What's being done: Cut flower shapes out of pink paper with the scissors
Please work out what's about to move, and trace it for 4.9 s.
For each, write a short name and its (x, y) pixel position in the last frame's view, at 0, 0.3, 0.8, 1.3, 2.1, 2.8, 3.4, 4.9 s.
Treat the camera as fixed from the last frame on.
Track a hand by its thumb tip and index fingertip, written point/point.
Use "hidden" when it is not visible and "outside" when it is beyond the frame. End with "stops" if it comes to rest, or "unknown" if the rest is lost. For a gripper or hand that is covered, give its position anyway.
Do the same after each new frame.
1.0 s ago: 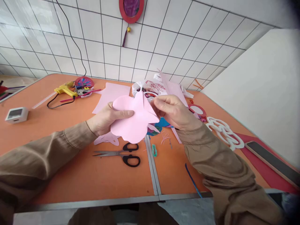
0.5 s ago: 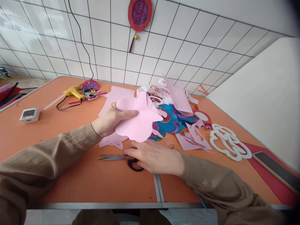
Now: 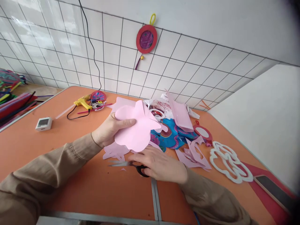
pink paper flower cutout: (135, 127) (122, 117) (129, 120) (133, 128) (133, 131) stops
black-handled scissors: (132, 164) (157, 150) (159, 133) (160, 132) (156, 132) (156, 133) stops
left hand: (139, 121)/(138, 117) (124, 109)/(125, 103) (134, 115)/(130, 113) (139, 123)/(137, 120) (140, 124)/(137, 123) (140, 125)/(137, 125) stops
right hand: (141, 170)/(129, 163) (159, 172)/(148, 155) (169, 149)/(148, 140) (168, 146)/(147, 141) (154, 146)/(150, 144) (152, 146)/(146, 144) (154, 148)/(150, 145) (152, 149)/(148, 147)

